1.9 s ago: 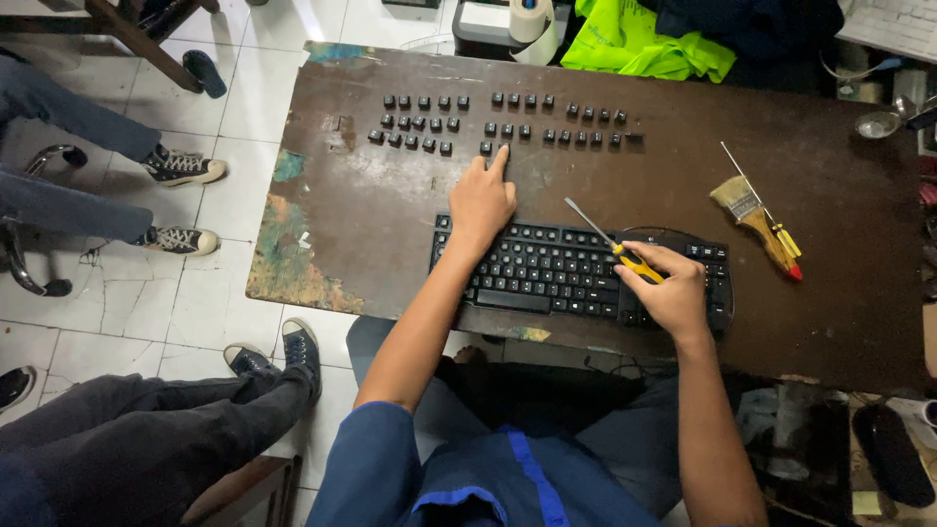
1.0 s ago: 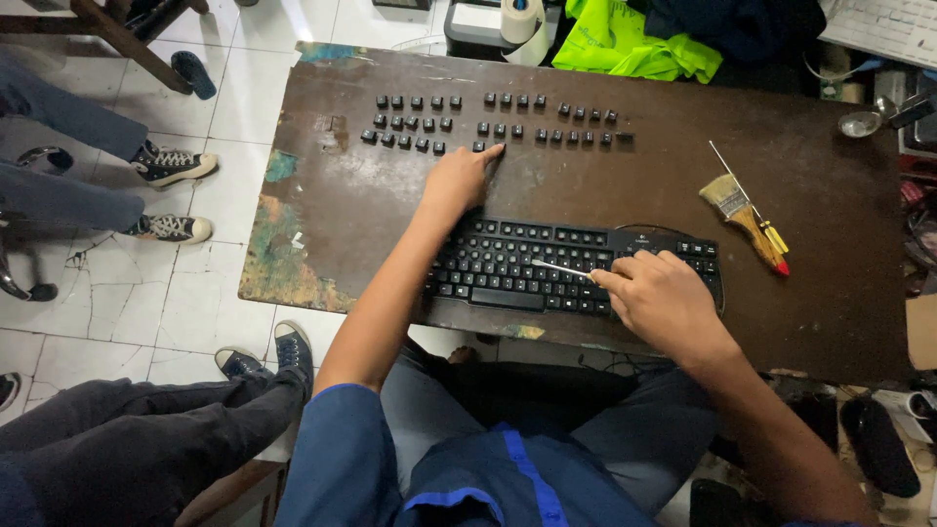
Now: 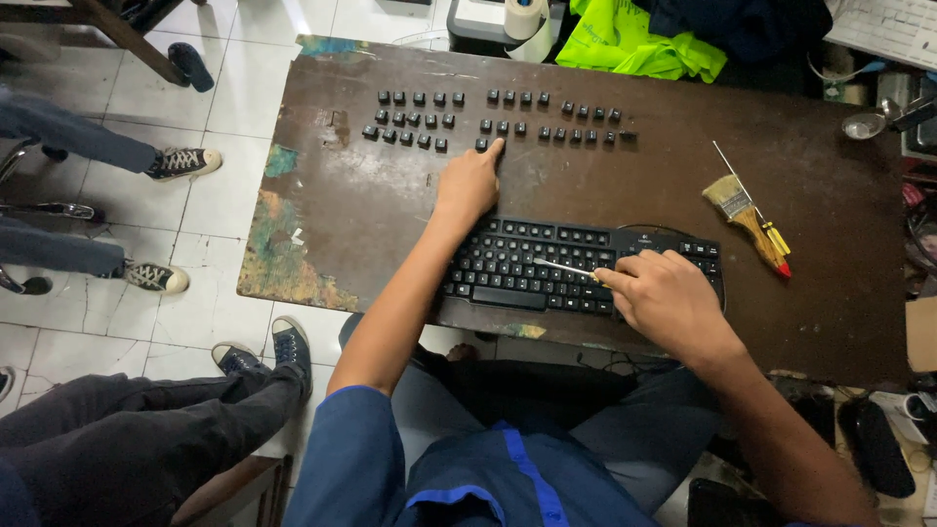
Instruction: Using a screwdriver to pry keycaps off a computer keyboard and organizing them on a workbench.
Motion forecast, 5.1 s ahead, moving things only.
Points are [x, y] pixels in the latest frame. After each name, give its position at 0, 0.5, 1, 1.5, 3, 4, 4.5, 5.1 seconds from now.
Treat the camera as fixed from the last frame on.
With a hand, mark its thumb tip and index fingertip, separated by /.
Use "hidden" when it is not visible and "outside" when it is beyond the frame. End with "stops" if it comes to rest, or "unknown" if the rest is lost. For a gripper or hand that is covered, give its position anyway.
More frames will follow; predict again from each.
yellow and black screwdriver: [600, 275] [597, 273] [556, 292] [593, 271] [641, 263] [617, 279] [602, 278] [641, 264]
small black keycap: hidden hidden hidden [512, 216] [518, 149] stops
left hand: [490, 175]/[499, 144] [491, 180]/[499, 147] [523, 268]/[524, 254] [515, 218]/[516, 211] [514, 187]/[519, 153] [537, 276]/[538, 252] [542, 264]/[541, 259] [536, 182]/[535, 180]
right hand: [615, 290]/[605, 279] [610, 289]/[602, 278] [547, 320]/[557, 319] [610, 285]/[607, 281] [641, 279]/[648, 257] [632, 301]/[618, 278] [625, 303]/[602, 284] [647, 282]/[645, 258]

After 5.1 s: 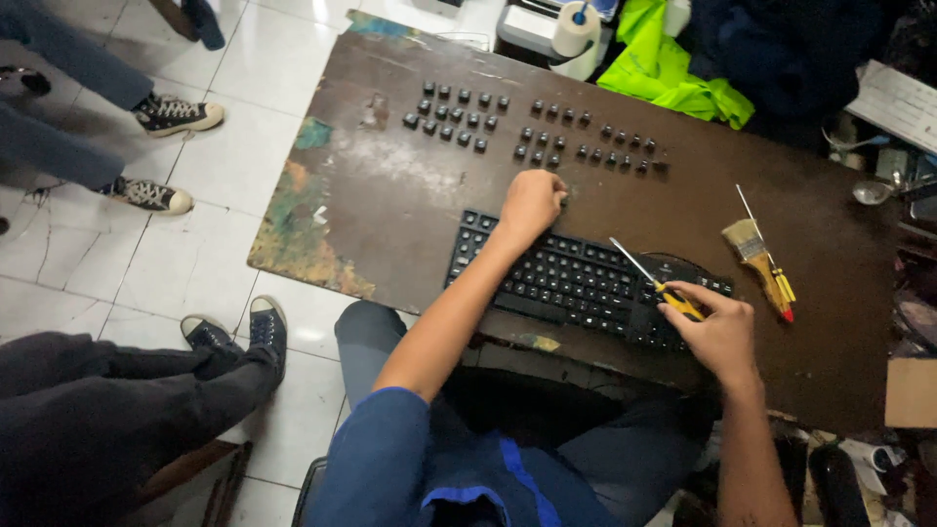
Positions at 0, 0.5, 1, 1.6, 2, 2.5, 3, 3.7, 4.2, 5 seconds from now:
yellow and black screwdriver: [662, 288] [667, 293] [667, 291] [668, 290] [659, 301] [627, 294] [623, 286] [608, 277] [617, 286] [617, 285]
small black keycap: [562, 193] [564, 191] [576, 164] stops
small black keycap: hidden hidden hidden hidden hidden hidden [601, 251] [607, 256] [606, 171] [593, 166]
left hand: [563, 194]/[562, 192] [554, 217]/[561, 195] [579, 204]/[575, 170] [576, 199]/[576, 165] [578, 209]/[591, 170] [575, 279]/[575, 271] [604, 258]/[606, 252] [603, 261]/[609, 223] [594, 278]/[606, 259] [591, 275]/[603, 260]
right hand: [665, 307]/[668, 283] [667, 311]/[675, 287] [668, 308]/[675, 283] [669, 306]/[676, 282] [665, 319]/[664, 297] [629, 320]/[623, 311] [628, 303]/[628, 282] [608, 271]/[605, 255] [603, 181]/[607, 166] [591, 178]/[593, 160]

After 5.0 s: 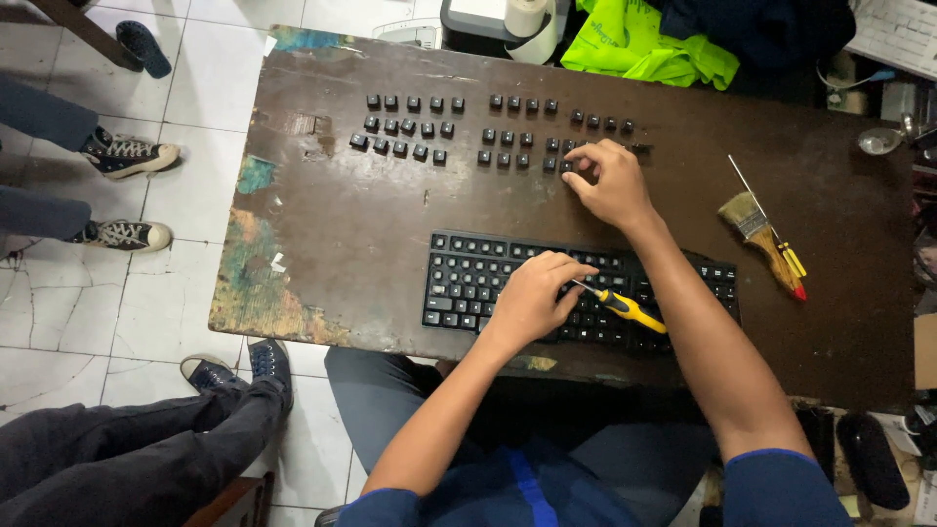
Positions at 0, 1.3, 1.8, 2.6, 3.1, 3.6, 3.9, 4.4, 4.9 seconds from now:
yellow and black screwdriver: [609, 299] [661, 329] [637, 316] [591, 311] [599, 313] stops
small black keycap: hidden hidden [576, 293] [575, 277] [576, 271] [576, 272] [588, 270] [597, 211] [584, 169]
left hand: [580, 290]/[590, 272] [585, 303]/[579, 282] [583, 301]/[583, 294] [580, 283]/[576, 280] [575, 277]/[571, 277] [572, 281]/[571, 266] [579, 277]/[578, 277] stops
right hand: [567, 177]/[567, 158] [680, 334]/[658, 324] [647, 325]/[643, 311] [592, 298]/[579, 277] [586, 291]/[578, 275] [585, 281]/[577, 272] [595, 275]/[588, 263] [600, 221]/[598, 203] [587, 179]/[583, 165]

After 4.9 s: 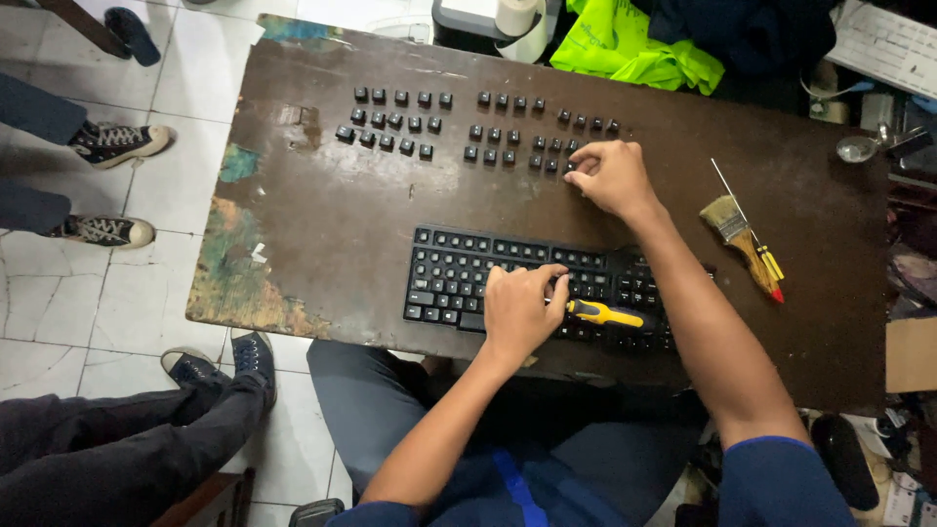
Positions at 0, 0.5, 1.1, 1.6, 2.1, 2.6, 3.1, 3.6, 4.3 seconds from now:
yellow and black screwdriver: [586, 310] [586, 309] [583, 309] [643, 315] [648, 314] [604, 305] [589, 309] [594, 310] [597, 309]
left hand: [566, 279]/[566, 273] [566, 281]/[567, 273] [557, 283]/[564, 273] [562, 306]/[556, 278] [582, 298]/[577, 284] [581, 290]/[584, 281] [578, 292]/[577, 238] [577, 283]/[579, 263] [579, 281]/[581, 274]
right hand: [572, 177]/[569, 162] [573, 177]/[569, 162] [586, 337]/[582, 297] [657, 334]/[650, 305] [654, 332]/[655, 306] [616, 319]/[616, 296] [586, 297]/[582, 282] [593, 273]/[587, 268] [629, 159]/[626, 149]

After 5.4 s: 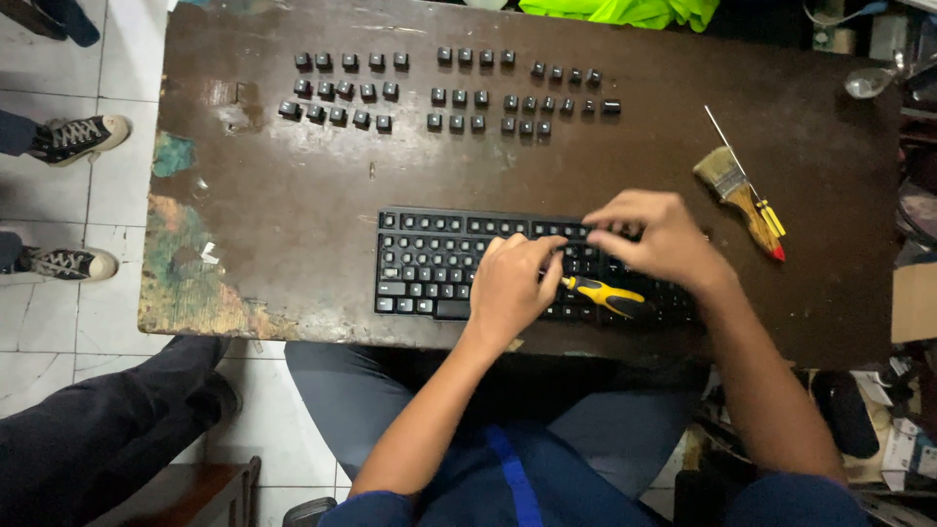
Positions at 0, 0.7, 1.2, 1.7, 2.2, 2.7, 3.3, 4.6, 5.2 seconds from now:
small black keycap: hidden [565, 241] [554, 245] [556, 244] [564, 132] [564, 129] [561, 136] stops
small black keycap: hidden hidden hidden hidden hidden hidden hidden [549, 232] [568, 240]
left hand: [559, 256]/[562, 242] [555, 256]/[563, 228] [553, 258]/[547, 236] [550, 254]/[549, 236] [549, 252]/[552, 244] [550, 250]/[553, 243] [516, 238]/[535, 227] [557, 229]/[550, 219] [573, 243]/[567, 199]
right hand: [595, 236]/[586, 223] [574, 244]/[561, 236] [563, 260]/[554, 235] [566, 251]/[559, 238] [568, 140]/[564, 125] [569, 137]/[566, 118] [599, 315]/[595, 286] [603, 296]/[601, 275] [577, 254]/[571, 240]

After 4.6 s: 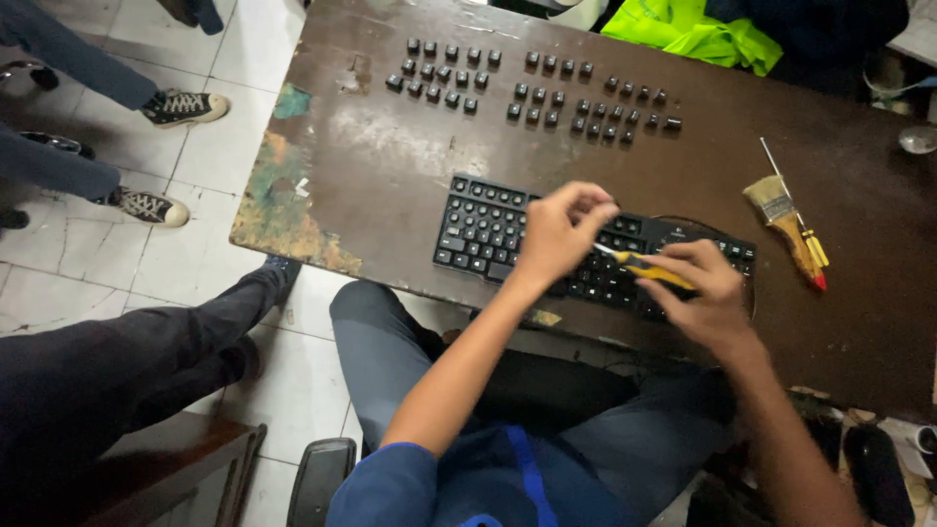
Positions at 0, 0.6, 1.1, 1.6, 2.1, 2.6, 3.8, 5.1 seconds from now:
yellow and black screwdriver: [630, 259] [619, 259] [627, 259] [627, 258] [628, 257] [619, 260] [728, 280] [635, 266]
small black keycap: [608, 206] [622, 222] [650, 142] stops
small black keycap: hidden hidden hidden hidden hidden hidden [635, 257] [631, 233]
left hand: [614, 207]/[609, 198] [625, 230]/[625, 188] [618, 231]/[624, 195] [619, 230]/[625, 203] [617, 229]/[625, 202] [606, 227]/[620, 199] [635, 269]/[633, 251] [631, 237]/[633, 206]
right hand: [647, 282]/[648, 260] [627, 240]/[624, 223] [648, 151]/[652, 137] [646, 146]/[649, 128] [654, 170]/[649, 155] [691, 405]/[700, 367] [778, 317]/[760, 280] [636, 249]/[635, 233]

